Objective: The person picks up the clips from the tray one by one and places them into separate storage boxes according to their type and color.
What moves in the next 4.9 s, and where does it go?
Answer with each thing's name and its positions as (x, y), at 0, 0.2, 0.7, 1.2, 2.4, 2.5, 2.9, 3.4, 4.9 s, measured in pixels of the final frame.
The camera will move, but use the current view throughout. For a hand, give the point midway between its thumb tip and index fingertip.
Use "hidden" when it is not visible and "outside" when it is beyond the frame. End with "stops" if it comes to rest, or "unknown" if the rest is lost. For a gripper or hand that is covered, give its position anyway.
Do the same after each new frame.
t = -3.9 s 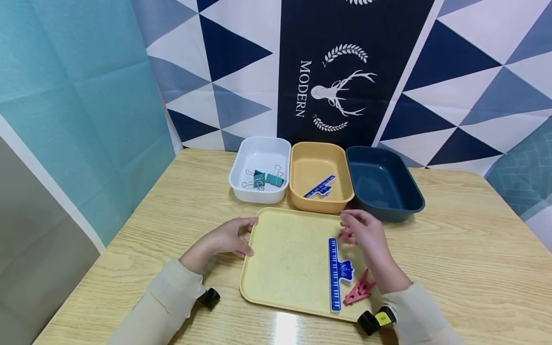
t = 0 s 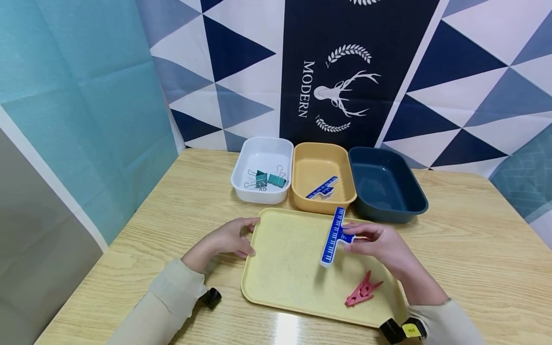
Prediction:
large blue plastic clip: (336, 237) (334, 232) (334, 221) (334, 214) (330, 196) (330, 195) (328, 190) (326, 187) (324, 178)
right hand: (354, 239) (353, 233) (352, 224) (351, 217) (346, 199) (345, 198) (343, 192) (340, 188) (336, 179)

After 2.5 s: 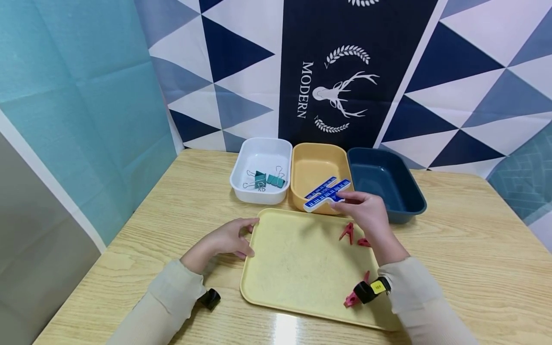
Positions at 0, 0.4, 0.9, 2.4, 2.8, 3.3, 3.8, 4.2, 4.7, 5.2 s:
large blue plastic clip: (329, 196) (327, 190) (325, 187) (323, 178) (321, 178) (317, 190) (315, 184) stops
right hand: (343, 198) (342, 192) (339, 188) (335, 180) (333, 178) (336, 178) (345, 170) (348, 168) (350, 169) (352, 173)

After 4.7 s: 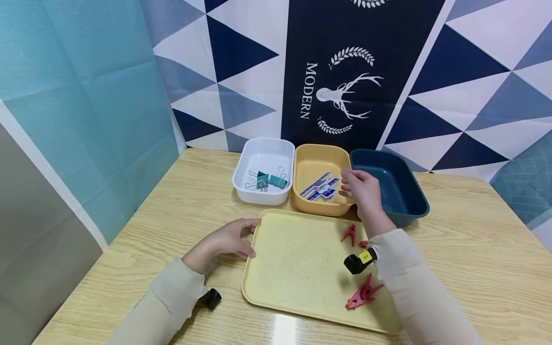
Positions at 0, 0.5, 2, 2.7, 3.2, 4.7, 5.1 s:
right hand: (353, 170) (355, 175) (368, 189) (370, 200) (373, 210) (370, 247) (369, 248)

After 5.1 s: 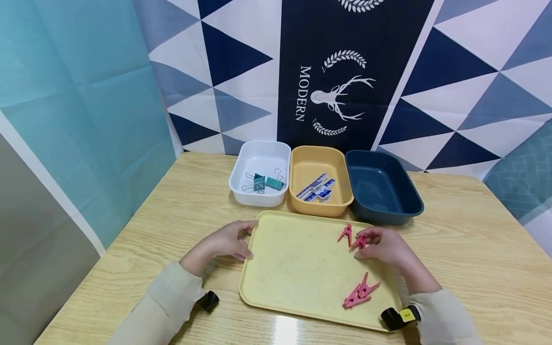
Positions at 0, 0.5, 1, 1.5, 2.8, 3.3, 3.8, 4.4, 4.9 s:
pink clothespin: (360, 243) (361, 236) (362, 229) (370, 217) (379, 198) (380, 193) (376, 189) (364, 195) (364, 195)
right hand: (365, 247) (366, 239) (367, 230) (375, 218) (383, 197) (384, 192) (383, 187) (389, 179) (390, 180)

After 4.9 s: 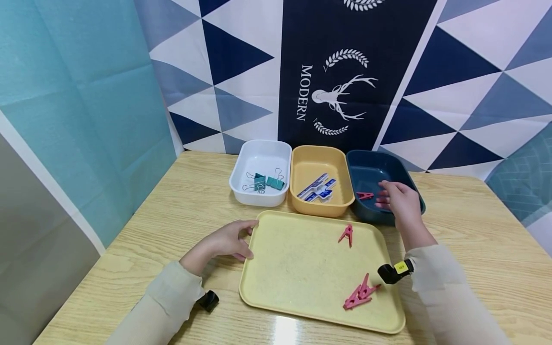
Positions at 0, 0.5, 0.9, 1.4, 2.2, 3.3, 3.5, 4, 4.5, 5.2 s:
pink clothespin: (347, 234) (347, 234) (347, 234) (347, 234) (347, 234) (348, 233) (349, 232) (352, 229) (354, 225) (364, 214)
right hand: (391, 181) (390, 185) (390, 191) (382, 201) (359, 227) (356, 232) (356, 231) (359, 227) (362, 221) (371, 210)

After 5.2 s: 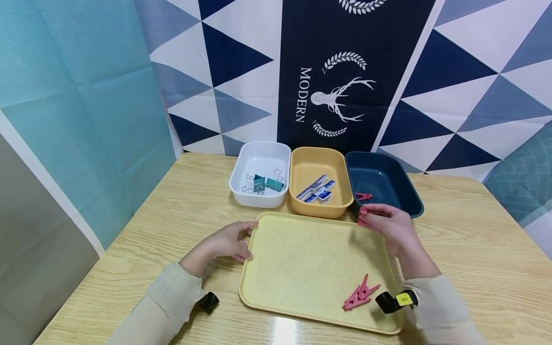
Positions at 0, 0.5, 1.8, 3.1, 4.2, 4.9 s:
pink clothespin: (363, 215) (370, 209) (381, 198) hidden hidden hidden
right hand: (370, 210) (379, 204) (392, 194) (397, 190) (388, 203) (384, 214)

